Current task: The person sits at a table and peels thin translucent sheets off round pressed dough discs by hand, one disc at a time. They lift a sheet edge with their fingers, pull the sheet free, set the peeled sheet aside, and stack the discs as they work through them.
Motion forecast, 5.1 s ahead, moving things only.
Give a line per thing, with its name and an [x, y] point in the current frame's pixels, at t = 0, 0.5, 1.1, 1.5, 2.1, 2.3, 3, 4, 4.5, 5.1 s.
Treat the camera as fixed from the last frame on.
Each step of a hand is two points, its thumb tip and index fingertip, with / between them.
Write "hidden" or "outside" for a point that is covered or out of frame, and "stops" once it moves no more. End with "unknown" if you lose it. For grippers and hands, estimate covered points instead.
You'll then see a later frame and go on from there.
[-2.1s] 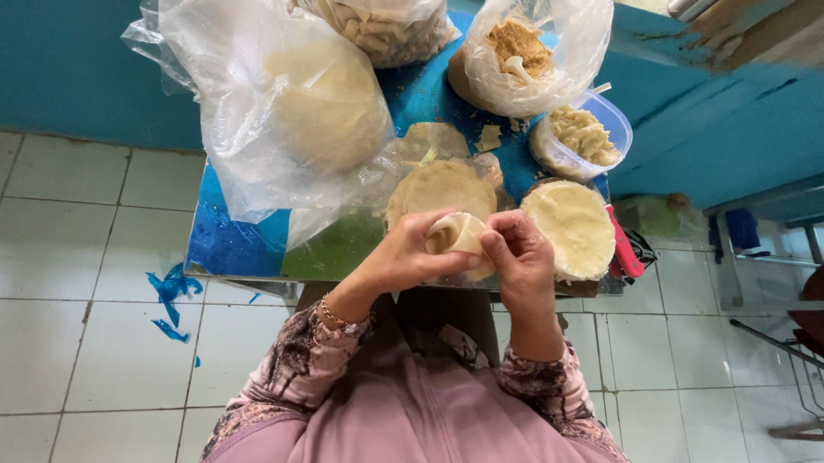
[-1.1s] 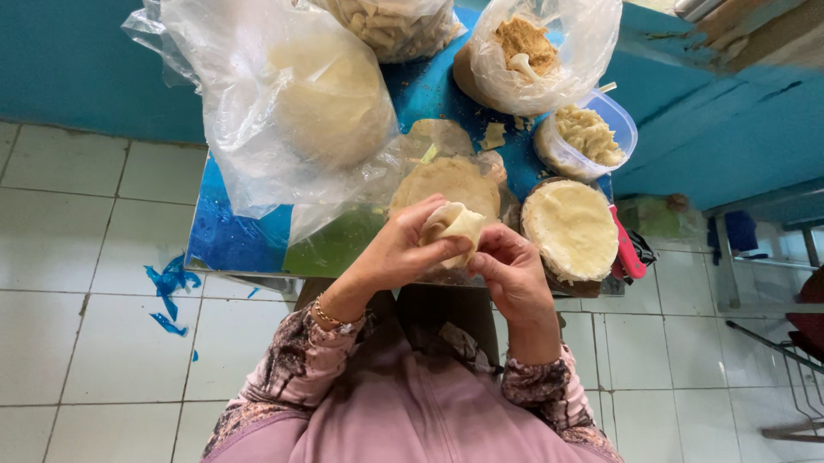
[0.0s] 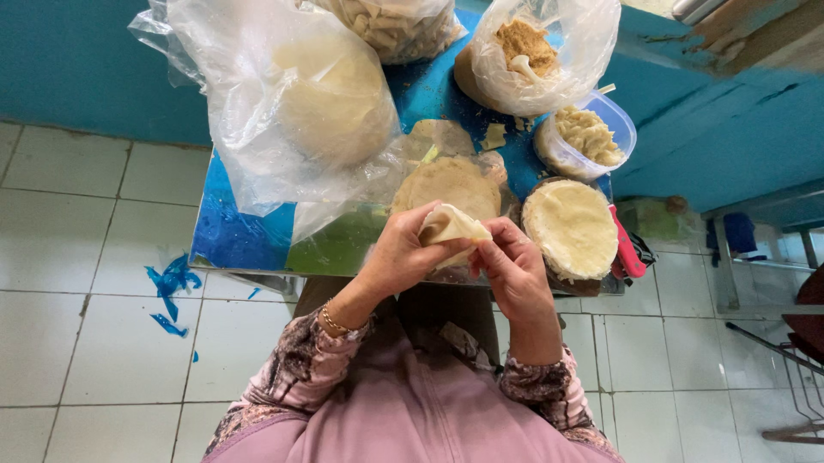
pale thin round dough sheet: [455, 231] [457, 244] [575, 236] [565, 233] [566, 227] [574, 229] [573, 219] [578, 237] [566, 230] [565, 227]
left hand: [466, 244]/[460, 225] [468, 252]/[459, 234] [585, 199]/[581, 193] [560, 200]/[571, 182] [537, 263]/[547, 256] [541, 263]/[550, 253] [520, 254]/[548, 230] [587, 189]/[586, 184] [546, 187]/[552, 176] [557, 288]/[583, 252]
right hand: [489, 243]/[480, 233] [482, 247]/[490, 238] [614, 208]/[626, 208] [601, 209]/[609, 208] [601, 213]/[605, 212] [624, 203]/[626, 203] [554, 254]/[552, 239] [619, 193]/[619, 195] [587, 187]/[594, 186] [600, 213]/[610, 206]

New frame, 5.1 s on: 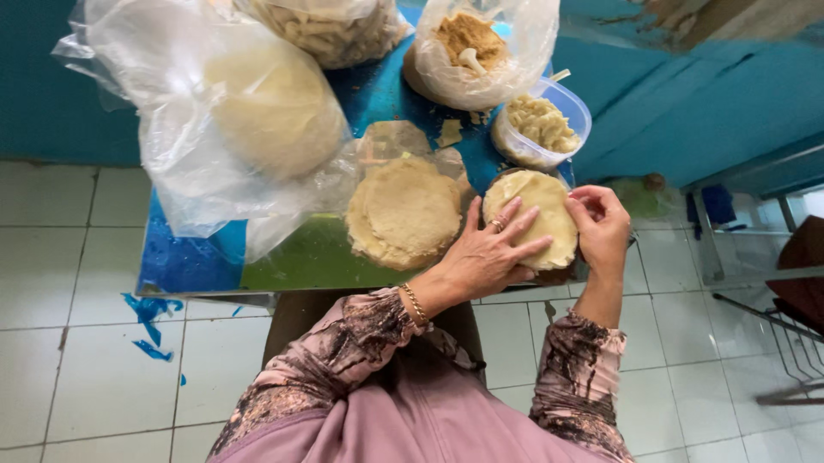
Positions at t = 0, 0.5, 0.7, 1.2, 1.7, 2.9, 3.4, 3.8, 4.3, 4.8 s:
tan layered dough disc: [407, 206] [407, 206] [407, 194] [411, 205] [394, 247] [390, 223] [390, 222] [412, 203] [434, 214] [441, 212]
left hand: [530, 279]/[551, 240] [362, 234]/[367, 219] [370, 230]/[372, 219] [398, 234]/[399, 236] [386, 219]/[379, 196] [384, 228]/[387, 226] [386, 218]/[385, 215] [390, 206]/[394, 204] [405, 225]/[403, 212] [427, 213]/[427, 203]
right hand: [567, 199]/[576, 191] [403, 249]/[410, 229] [412, 228]/[415, 220] [413, 249]/[416, 233] [412, 284]/[401, 279] [385, 204]/[390, 197] [397, 204]/[400, 205] [443, 207]/[438, 207] [434, 219]/[440, 214] [447, 218]/[455, 202]

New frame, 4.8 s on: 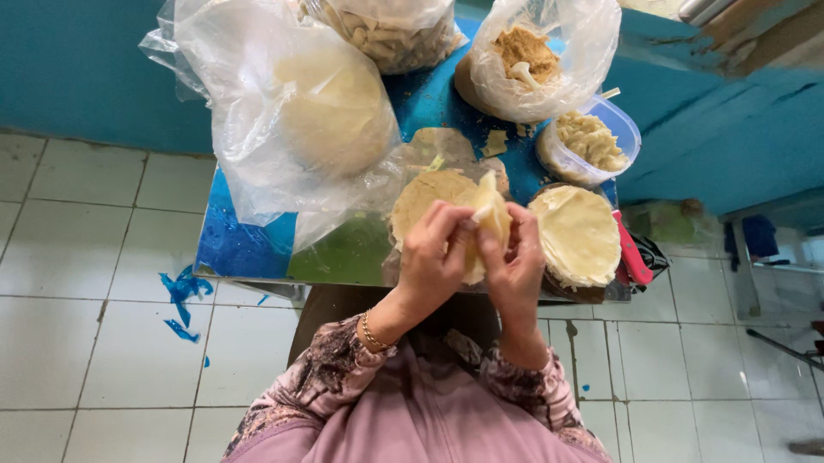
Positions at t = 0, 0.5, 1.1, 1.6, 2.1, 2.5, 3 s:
tan layered dough disc: [487, 221] [474, 222] [468, 228] [478, 246] [470, 219] [460, 225] [465, 252]
left hand: [469, 222]/[469, 212] [476, 217]/[467, 203] [449, 188]/[451, 194] [485, 218]/[477, 212] [463, 203]/[460, 204] [409, 194]/[422, 199] [480, 228]/[490, 217]
right hand: [487, 228]/[496, 213] [491, 227]/[488, 220] [495, 230]/[502, 230] [481, 228]/[496, 221] [506, 227]/[500, 205] [512, 211]/[519, 218] [512, 245]/[519, 233]

